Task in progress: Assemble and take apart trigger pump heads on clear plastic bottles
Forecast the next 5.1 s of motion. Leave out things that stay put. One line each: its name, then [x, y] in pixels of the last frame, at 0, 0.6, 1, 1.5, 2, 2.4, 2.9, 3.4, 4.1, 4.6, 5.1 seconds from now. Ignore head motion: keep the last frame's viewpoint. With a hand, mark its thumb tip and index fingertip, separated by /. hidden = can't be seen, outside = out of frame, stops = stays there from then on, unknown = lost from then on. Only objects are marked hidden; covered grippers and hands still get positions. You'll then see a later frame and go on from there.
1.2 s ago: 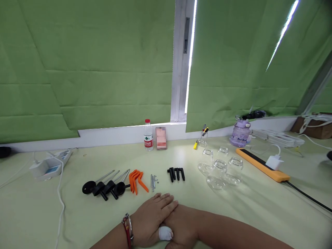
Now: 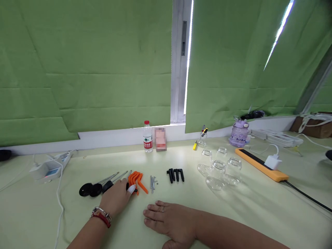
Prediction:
black pump head with metal tube: [129, 187] [133, 188] [135, 186] [96, 175] [98, 177] [111, 178] [116, 178] [134, 185] [147, 205] [147, 208] [145, 207]
black pump head with metal tube: [96, 190] [96, 190] [96, 190] [100, 189] [103, 189] [106, 189] [110, 189] [114, 189] stops
black pump head with metal tube: [107, 186] [107, 186] [107, 186] [107, 186] [110, 186] [120, 185] [125, 184] stops
left hand: [132, 186]/[129, 187] [135, 184]/[134, 186] [136, 183]/[135, 184] [100, 173]/[96, 178] [103, 175]/[101, 179] [115, 175]/[113, 180] [121, 174]/[119, 180] [140, 185]/[140, 178] [152, 216]/[156, 202] [152, 219]/[156, 211] [151, 218]/[155, 210]

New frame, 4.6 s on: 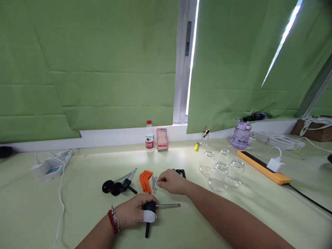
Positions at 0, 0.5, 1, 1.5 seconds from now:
orange trigger lever: [148, 181] [147, 181] [152, 178] [180, 187]
left hand: [155, 220]/[159, 211] [154, 218]/[157, 211] [155, 217]/[156, 210] [158, 211]/[159, 205]
right hand: [158, 185]/[161, 189] [149, 185]/[150, 184] [154, 180]/[157, 180] [181, 188]/[180, 184]

